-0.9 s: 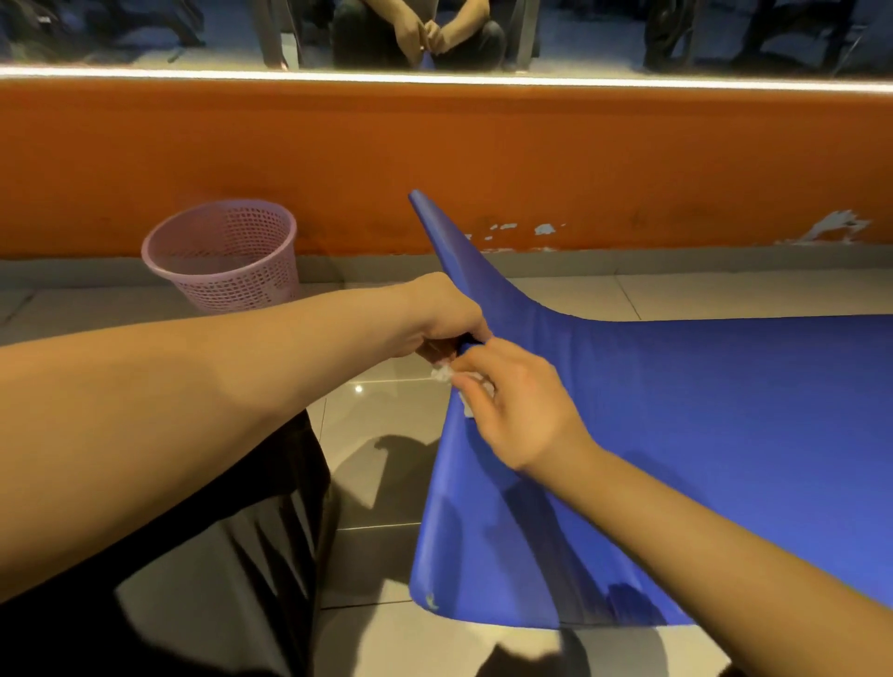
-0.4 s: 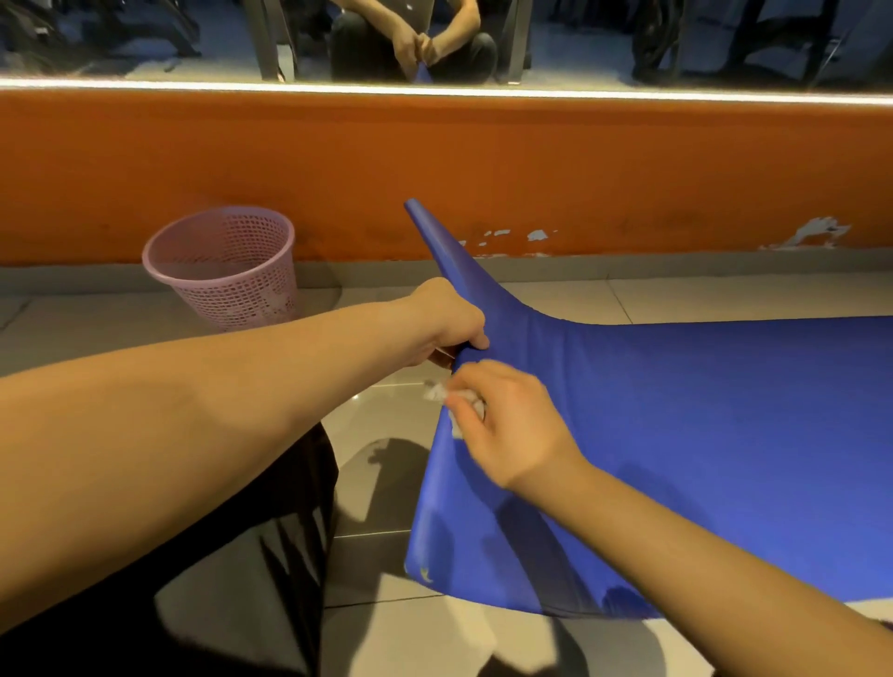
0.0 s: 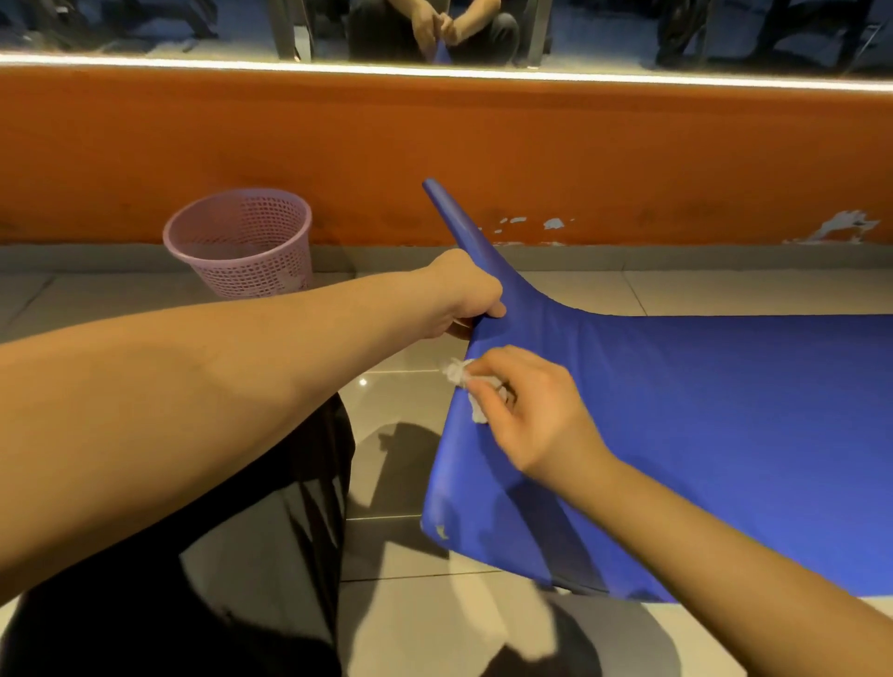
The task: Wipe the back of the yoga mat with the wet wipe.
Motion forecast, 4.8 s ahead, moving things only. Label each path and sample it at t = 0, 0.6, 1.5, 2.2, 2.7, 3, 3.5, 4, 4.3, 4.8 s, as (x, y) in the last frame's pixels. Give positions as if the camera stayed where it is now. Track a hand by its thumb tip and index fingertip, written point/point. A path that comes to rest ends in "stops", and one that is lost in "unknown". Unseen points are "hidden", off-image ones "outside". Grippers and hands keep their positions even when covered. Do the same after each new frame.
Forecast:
blue yoga mat: (712, 433) (703, 443) (738, 444) (726, 469) (691, 445) (642, 432) (636, 432) (624, 428) (677, 427) (677, 427)
white wet wipe: (472, 384) (426, 448) (523, 479) (440, 417) (508, 448) (402, 362) (556, 499) (489, 554) (480, 532) (447, 358)
left hand: (495, 308)/(489, 296) (499, 297)/(491, 283) (495, 288)/(490, 277) (446, 351)/(444, 349) (409, 398)/(404, 392) (384, 399)/(380, 398) (366, 431)/(358, 432) (376, 446)/(369, 449) (401, 489)/(381, 480) (428, 348)/(428, 352)
right hand: (475, 375)/(465, 383) (440, 439)/(433, 444) (523, 482)/(539, 506) (449, 426)/(450, 433) (513, 450)/(511, 455) (406, 357)/(412, 378) (556, 494)/(560, 518) (484, 547)/(496, 574) (478, 540)/(488, 544) (455, 370)/(464, 364)

